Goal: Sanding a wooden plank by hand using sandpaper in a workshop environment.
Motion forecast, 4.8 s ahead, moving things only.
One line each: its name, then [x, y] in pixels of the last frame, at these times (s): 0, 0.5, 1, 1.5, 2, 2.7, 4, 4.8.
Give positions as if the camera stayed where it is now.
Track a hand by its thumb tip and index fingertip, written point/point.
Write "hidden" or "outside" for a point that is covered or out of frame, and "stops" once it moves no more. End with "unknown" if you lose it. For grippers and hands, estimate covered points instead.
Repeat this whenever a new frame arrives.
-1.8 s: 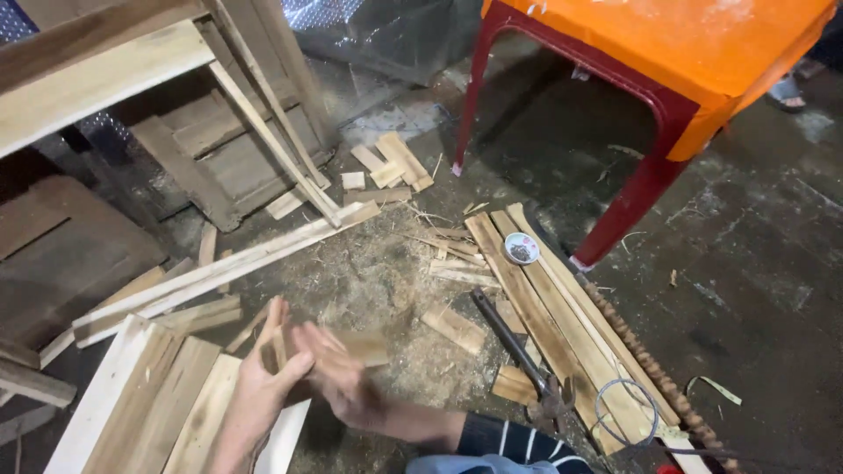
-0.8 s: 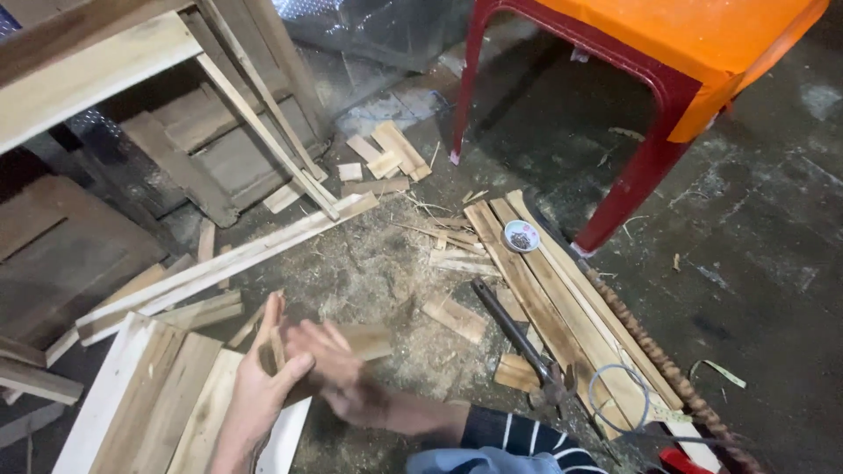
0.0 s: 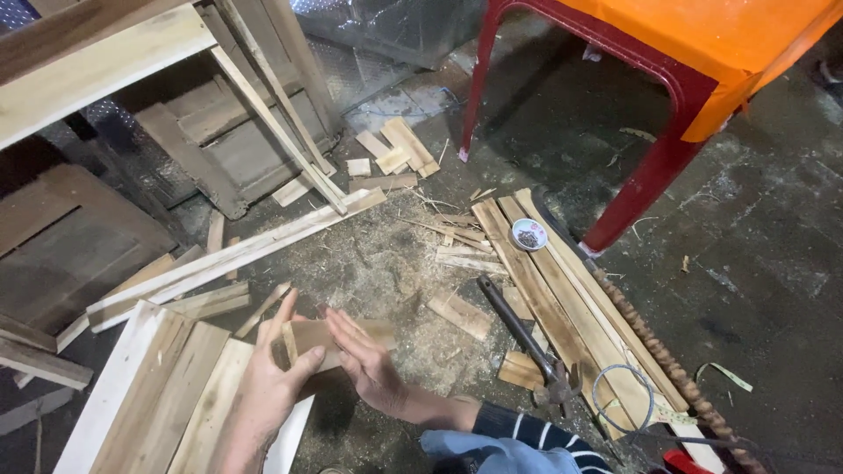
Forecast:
short wooden plank: [325, 341] [329, 339] [327, 333] [317, 339] [307, 341] [306, 340] [317, 355] [316, 346]
left hand: [320, 354]/[293, 294] [323, 355]/[296, 298] [310, 353]/[286, 292] [289, 352]/[272, 299] [271, 352]/[260, 317] [281, 352]/[277, 317] [284, 379]/[286, 356] [308, 367]/[298, 347]
right hand: [338, 352]/[327, 320] [340, 360]/[323, 328] [337, 352]/[319, 332] [349, 380]/[325, 333] [335, 346]/[331, 335] [370, 340]/[362, 318] [335, 357]/[314, 331] [307, 360]/[297, 331]

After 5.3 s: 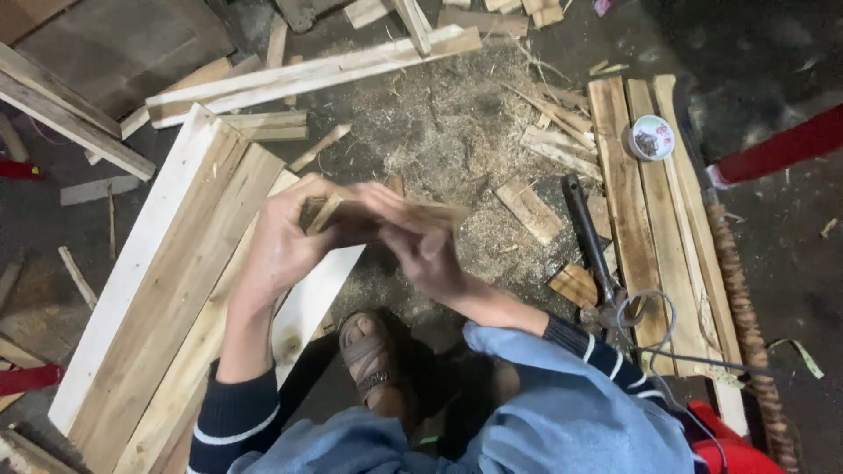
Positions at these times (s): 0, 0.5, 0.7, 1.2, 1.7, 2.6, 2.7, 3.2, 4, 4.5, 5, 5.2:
short wooden plank: [375, 216] [376, 211] [374, 220] [385, 219] [372, 220] [368, 214] [370, 214] [371, 215] [373, 211] [382, 176] [412, 174] [409, 184]
small piece of sandpaper: hidden hidden hidden hidden hidden [455, 215] [446, 211] [443, 212] [454, 214] [464, 185] [445, 190] [442, 194]
left hand: [351, 234]/[353, 214] [353, 232]/[356, 214] [338, 230]/[347, 214] [340, 229]/[351, 212] [341, 230]/[348, 211] [331, 224]/[324, 204] [335, 222]/[328, 201] [339, 223]/[330, 207] [335, 206]/[329, 158] [328, 109]/[336, 106] [380, 142]/[361, 133] [379, 142]/[377, 153]
right hand: [384, 226]/[365, 198] [377, 230]/[356, 192] [402, 226]/[387, 198] [373, 232]/[341, 199] [395, 228]/[375, 195] [456, 220]/[449, 199] [451, 215]/[445, 197] [445, 215]/[442, 193] [455, 215]/[451, 194] [470, 200]/[474, 172] [422, 194]/[431, 159] [418, 205]/[416, 167]

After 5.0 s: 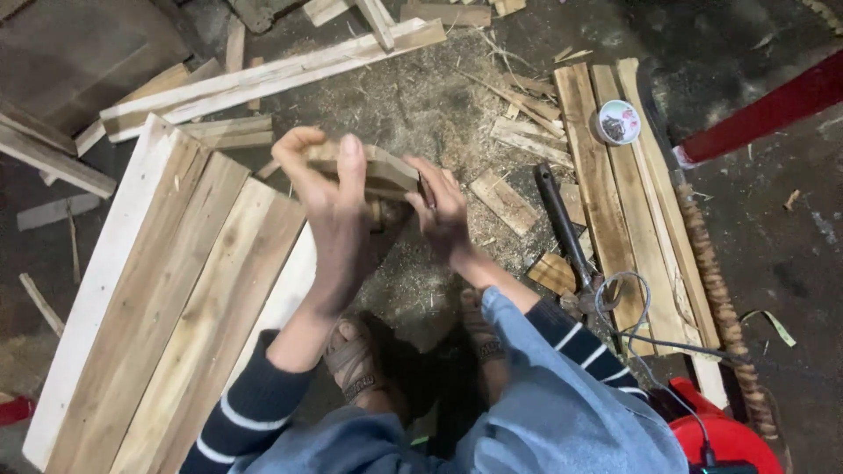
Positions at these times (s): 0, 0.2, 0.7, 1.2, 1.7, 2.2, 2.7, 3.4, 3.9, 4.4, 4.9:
short wooden plank: [385, 174] [383, 184] [380, 194] [346, 185] [352, 192] [356, 190] [346, 185] [342, 163] [370, 194] [364, 209] [364, 206]
small piece of sandpaper: [424, 188] [420, 193] [417, 196] [414, 199] [411, 201] [434, 199] [435, 204] [398, 209] [457, 184] [400, 205] [401, 198]
left hand: [349, 143]/[330, 135] [350, 144]/[349, 155] [344, 143]/[351, 171] [310, 139]/[324, 159] [313, 145]/[305, 167] [302, 141]/[293, 158] [307, 160]/[294, 112] [297, 134]/[283, 114] [356, 207]/[323, 153] [362, 239]/[345, 177] [371, 217]/[340, 174]
right hand: [401, 193]/[408, 158] [397, 205]/[393, 167] [403, 199]/[409, 152] [358, 210]/[375, 142] [401, 213]/[412, 162] [437, 203]/[425, 172] [440, 208]/[443, 201] [402, 193]/[394, 187] [444, 185]/[454, 171] [402, 204]/[395, 191] [373, 237]/[391, 176]

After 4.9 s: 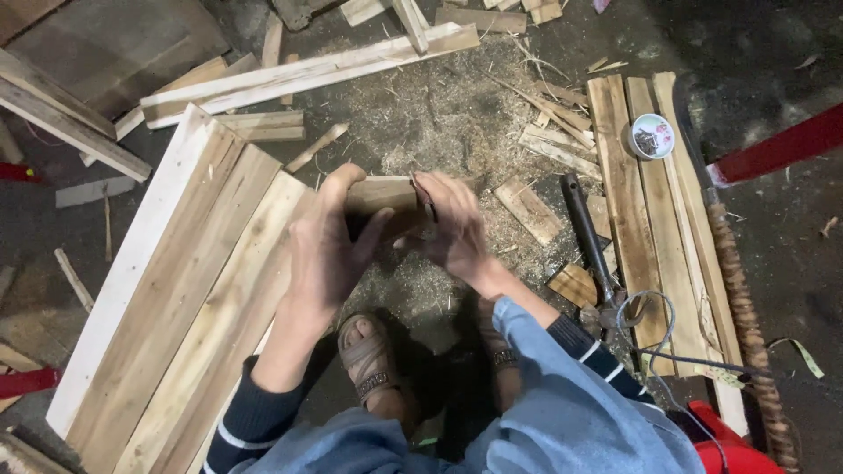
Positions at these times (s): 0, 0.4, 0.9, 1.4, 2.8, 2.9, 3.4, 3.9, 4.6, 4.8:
short wooden plank: [387, 205] [393, 202] [391, 208] [391, 215] [370, 194] [377, 200] [374, 200] [374, 197] [378, 192] [389, 190]
small piece of sandpaper: [423, 198] [422, 195] [428, 201] [433, 207] [456, 191] [466, 190] [460, 193] [461, 191] [454, 185] [467, 186]
left hand: [394, 216]/[365, 172] [398, 214]/[377, 167] [369, 226]/[383, 188] [361, 234]/[365, 192] [337, 214]/[319, 181] [339, 218]/[323, 180] [339, 221]/[326, 183] [334, 220]/[322, 181] [353, 219]/[342, 175] [357, 225]/[349, 181]
right hand: [393, 236]/[414, 175] [400, 229]/[417, 181] [415, 211]/[402, 186] [437, 213]/[419, 189] [464, 207]/[456, 184] [464, 195]/[461, 186] [465, 213]/[456, 191] [470, 214]/[463, 188] [462, 207]/[454, 183] [470, 204]/[462, 185]

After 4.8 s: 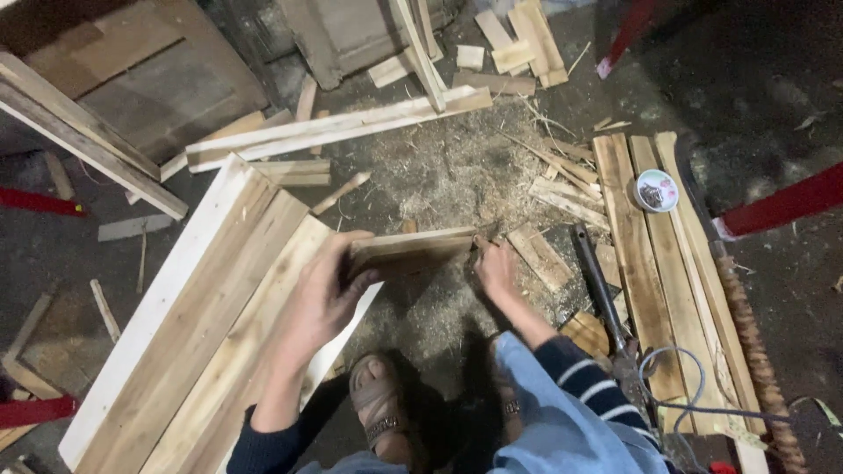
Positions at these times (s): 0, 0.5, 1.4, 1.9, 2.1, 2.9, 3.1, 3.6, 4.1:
short wooden plank: [411, 252] [409, 255] [401, 262] [409, 261] [409, 265] [401, 266] [403, 269] [406, 262] [398, 281]
small piece of sandpaper: [477, 245] [476, 243] [475, 245] [479, 248] [467, 256] [458, 253] [455, 252] [426, 258] [437, 259]
left hand: [380, 282]/[376, 242] [386, 279]/[384, 241] [375, 281]/[372, 239] [368, 290]/[369, 249] [372, 293]/[373, 249] [376, 289]/[374, 248] [384, 290]/[379, 247] [396, 284]/[391, 239] [392, 290]/[390, 252]
right hand: [479, 262]/[472, 243] [482, 255]/[474, 243] [481, 260]/[473, 248] [483, 254]/[476, 246] [465, 262]/[457, 248] [458, 282]/[434, 253] [464, 282]/[451, 245] [446, 274]/[423, 244] [438, 266]/[425, 246]

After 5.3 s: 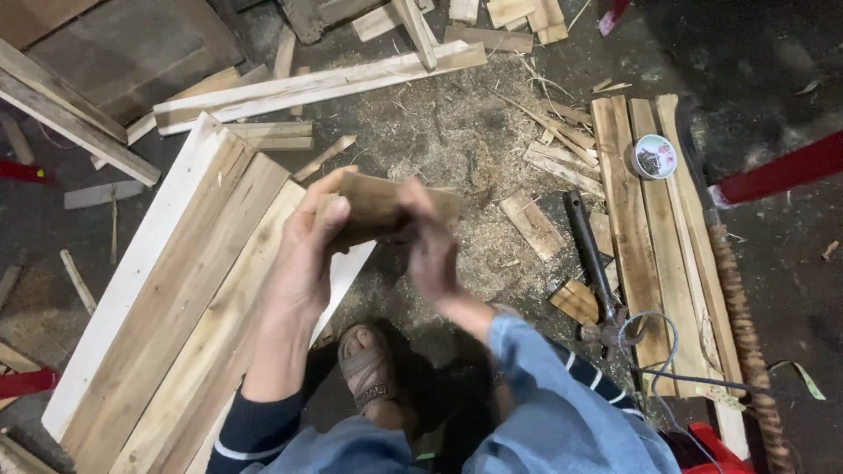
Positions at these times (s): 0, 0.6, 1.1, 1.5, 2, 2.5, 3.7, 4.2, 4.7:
short wooden plank: [379, 209] [394, 207] [364, 204] [369, 196] [406, 170] [388, 200] [373, 211] [354, 203] [343, 209]
small piece of sandpaper: hidden hidden hidden [433, 195] [442, 176] [427, 208] hidden hidden [433, 227]
left hand: [354, 198]/[355, 164] [325, 180]/[348, 167] [279, 174]/[287, 171] [305, 156]/[310, 152] [377, 101]/[384, 121] [333, 127]/[356, 146] [300, 152]/[340, 162] [261, 161]/[286, 176] [234, 168]/[258, 187]
right hand: [409, 216]/[397, 189] [355, 240]/[346, 205] [402, 249]/[408, 220] [434, 205]/[433, 180] [425, 194]/[445, 149] [416, 219]/[419, 196] [357, 236]/[372, 177] [380, 254]/[399, 200] [414, 259]/[433, 211]

